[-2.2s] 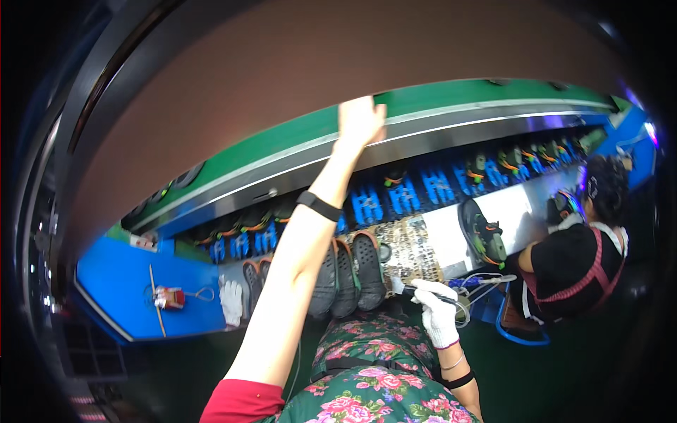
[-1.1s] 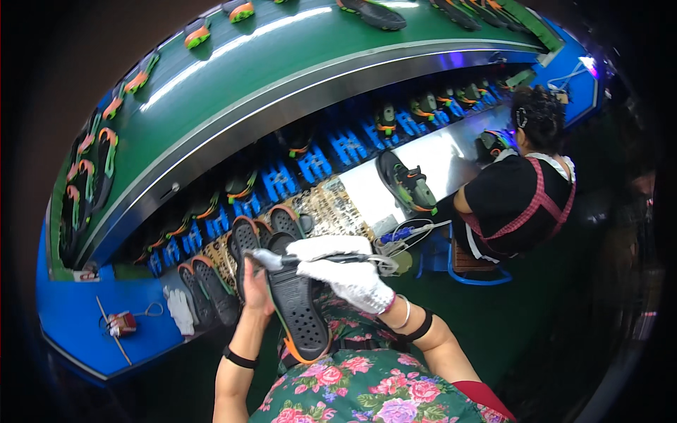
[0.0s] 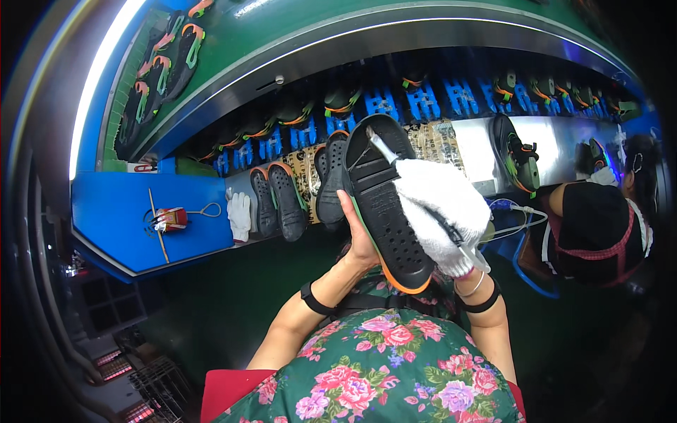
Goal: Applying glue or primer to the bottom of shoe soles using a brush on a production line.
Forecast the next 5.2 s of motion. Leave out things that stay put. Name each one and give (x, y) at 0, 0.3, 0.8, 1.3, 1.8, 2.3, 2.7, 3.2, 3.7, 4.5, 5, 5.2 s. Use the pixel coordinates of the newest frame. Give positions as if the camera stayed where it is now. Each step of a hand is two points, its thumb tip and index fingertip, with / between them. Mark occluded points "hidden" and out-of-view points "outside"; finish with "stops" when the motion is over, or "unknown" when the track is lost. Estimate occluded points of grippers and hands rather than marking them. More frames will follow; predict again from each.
glue brush with feed tube: (402, 169) (392, 182) (385, 184) (376, 218) (381, 219) (388, 231) (390, 232) (400, 232) (393, 236) (411, 235) (401, 244) (411, 229)
black sole with orange and green trim: (387, 203) (383, 202) (375, 192) (365, 188) (357, 180) (353, 170) (343, 161) (342, 149) (359, 147) (361, 153) (377, 147) (387, 153)
left hand: (328, 193)/(392, 177) (328, 190)/(383, 173) (329, 186)/(389, 177) (313, 179)/(382, 168) (304, 175)/(388, 174) (289, 172)/(378, 160) (283, 172)/(371, 150) (277, 168)/(367, 134) (292, 161)/(383, 131) (292, 168)/(397, 150) (292, 156)/(409, 151) (306, 139)/(415, 133)
right hand: (409, 212)/(403, 183) (403, 220)/(399, 198) (401, 232)/(391, 216) (394, 242)/(387, 230) (387, 259)/(376, 244) (400, 257)/(396, 245) (397, 261)/(394, 253) (409, 253)/(408, 246) (406, 266)/(397, 253) (421, 250)/(422, 247) (417, 267)/(416, 258) (418, 257)/(415, 249)

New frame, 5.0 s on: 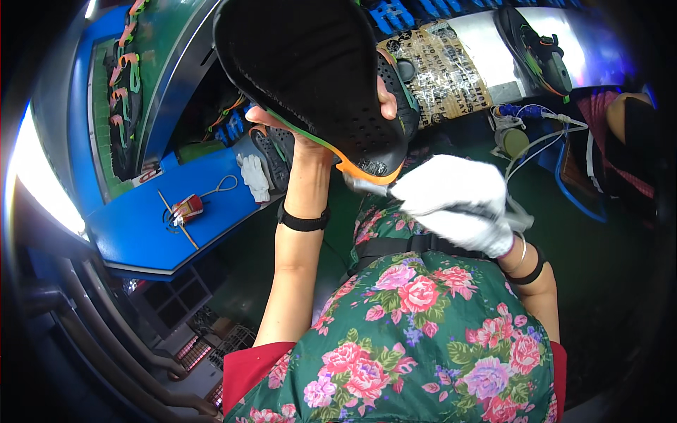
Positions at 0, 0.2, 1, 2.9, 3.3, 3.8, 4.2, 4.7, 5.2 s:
glue brush with feed tube: (391, 190) (402, 168) (404, 195) (420, 96) (414, 103) (399, 143) (412, 134) (402, 173) (400, 183)
black sole with orange and green trim: (317, 79) (342, 80) (389, 109) (415, 104) (386, 93) (364, 73) (344, 69) (357, 66) (383, 74)
left hand: (225, 130)/(363, 69) (240, 103)/(373, 43) (324, 67)/(411, 87) (373, 116)/(431, 112) (358, 104)/(431, 87) (324, 94)/(410, 60) (312, 87)/(390, 44) (305, 89)/(383, 44) (321, 81)/(412, 64)
right hand: (418, 216)/(412, 207) (419, 202)/(410, 195) (421, 203)/(414, 193) (446, 149)/(438, 137) (433, 155)/(422, 140) (431, 168)/(423, 156) (428, 177)/(421, 164) (420, 209)/(412, 204) (424, 217)/(413, 208)

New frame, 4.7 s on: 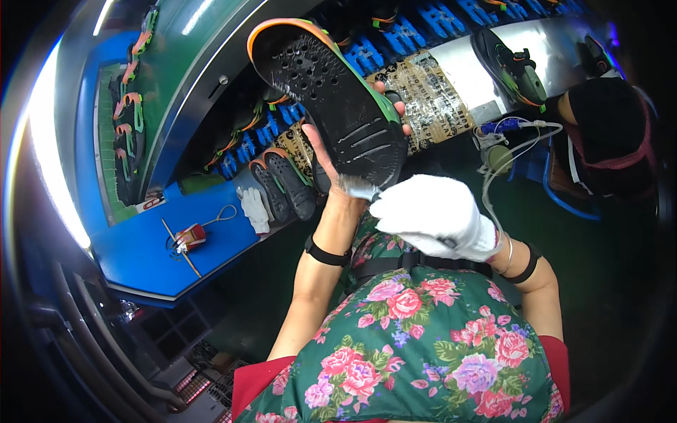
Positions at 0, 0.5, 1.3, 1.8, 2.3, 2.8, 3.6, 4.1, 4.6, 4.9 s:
glue brush with feed tube: (379, 196) (377, 204) (378, 200) (377, 139) (428, 142) (443, 134) (436, 139) (446, 137) (434, 142) (436, 143)
black sole with orange and green trim: (336, 104) (357, 110) (387, 101) (367, 136) (130, 130) (128, 117) stops
black sole with orange and green trim: (302, 158) (302, 158) (302, 158) (302, 158) (302, 158) (302, 158) (122, 129) (154, 73) stops
left hand: (292, 127)/(358, 81) (305, 119)/(384, 97) (333, 112)/(395, 107) (330, 145)/(377, 132) (127, 156)/(142, 106) (287, 136)/(280, 129) (160, 143)/(169, 119) (195, 58)/(141, 75) (184, 56)/(137, 73) (178, 73)/(135, 84)
right hand: (397, 226)/(388, 222) (401, 233)/(389, 225) (404, 222)/(397, 215) (399, 159)/(388, 152) (441, 143)/(438, 128) (456, 133)/(451, 120) (452, 138)/(447, 125) (461, 138)/(455, 123) (450, 141)/(444, 127) (451, 141)/(444, 127)

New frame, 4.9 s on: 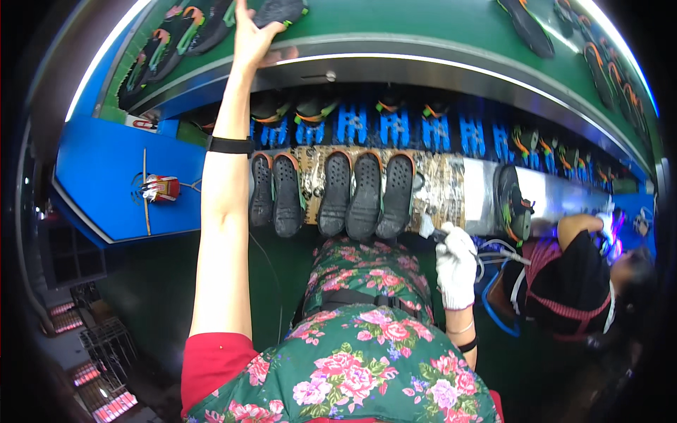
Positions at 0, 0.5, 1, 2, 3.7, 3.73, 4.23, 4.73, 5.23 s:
glue brush with feed tube: (440, 236) (448, 237) (448, 232) (455, 234) (441, 229) (441, 229) (451, 235) (464, 203) (462, 196)
black sole with orange and green trim: (334, 192) (335, 186) (316, 173) (429, 3) (439, 3) stops
black sole with orange and green trim: (527, 27) (527, 27) (527, 27) (527, 27) (395, 251) (395, 251) (412, 223) (424, 221) (421, 219)
left hand: (285, 28)/outside (334, 213)/(312, 189) (292, 196)/(296, 187) (421, 14)/outside (361, 204)/(413, 229) (363, 208)/(414, 233) (366, 182)/(426, 201) (365, 188)/(426, 189) (375, 196)/(424, 192)
right hand: (452, 241)/(452, 228) (460, 242)/(458, 228) (461, 237)/(458, 223) (465, 242)/(463, 229) (454, 237)/(451, 219) (452, 237)/(449, 218) (455, 253)/(462, 233) (459, 246)/(464, 236) (441, 252)/(458, 222)

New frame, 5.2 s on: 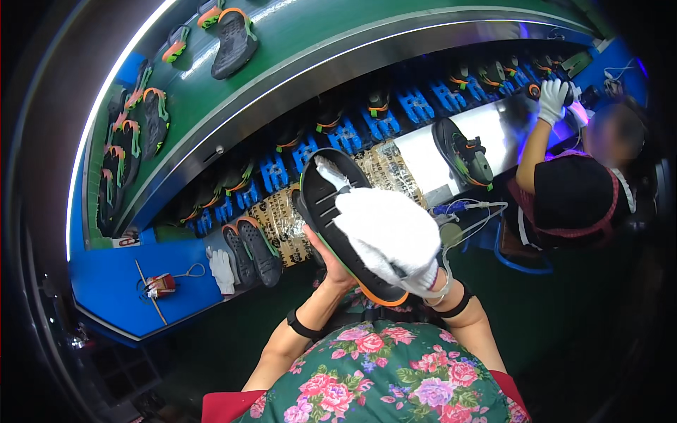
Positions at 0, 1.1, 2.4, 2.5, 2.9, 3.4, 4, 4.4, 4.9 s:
glue brush with feed tube: (345, 188) (325, 216) (348, 239) (340, 256) (354, 249) (356, 248) (363, 250) (363, 254) (367, 259)
black sole with orange and green trim: (344, 224) (334, 214) (326, 213) (324, 211) (320, 207) (312, 200) (318, 197) stops
left hand: (296, 227)/(345, 197) (294, 227)/(342, 200) (275, 216)/(356, 208) (276, 216)/(355, 216) (271, 215)/(347, 195) (261, 214)/(338, 187) (263, 205)/(346, 193) (258, 202)/(345, 192) (260, 196)/(346, 188)
right hand: (360, 246)/(349, 214) (347, 262)/(328, 244) (360, 276)/(346, 265) (359, 285)/(348, 278) (372, 270)/(371, 261) (372, 275)/(365, 270) (379, 274)/(375, 266) (381, 269)/(380, 266) (383, 273)/(383, 269)

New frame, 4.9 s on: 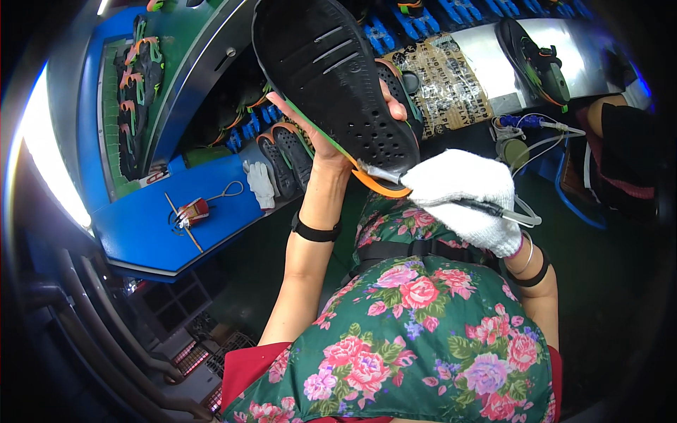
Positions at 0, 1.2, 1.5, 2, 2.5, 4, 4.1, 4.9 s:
glue brush with feed tube: (402, 180) (436, 162) (424, 201) (409, 178) (461, 137) (405, 73) (398, 77) (351, 104)
black sole with orange and green trim: (333, 90) (355, 80) (375, 84) (420, 99) (407, 100) (415, 110) (416, 109) (364, 76)
left hand: (259, 105)/(374, 82) (275, 89)/(387, 59) (280, 74)/(401, 49) (344, 58)/(440, 81) (374, 78)/(423, 87) (383, 114)/(436, 107) (380, 113)/(433, 105) (328, 79)/(400, 65)
right hand: (423, 202)/(423, 197) (452, 180)/(453, 169) (441, 209)/(442, 202) (430, 214)/(417, 207) (479, 148)/(477, 131) (431, 143)/(407, 108) (422, 143)/(395, 112) (379, 134)/(364, 120)

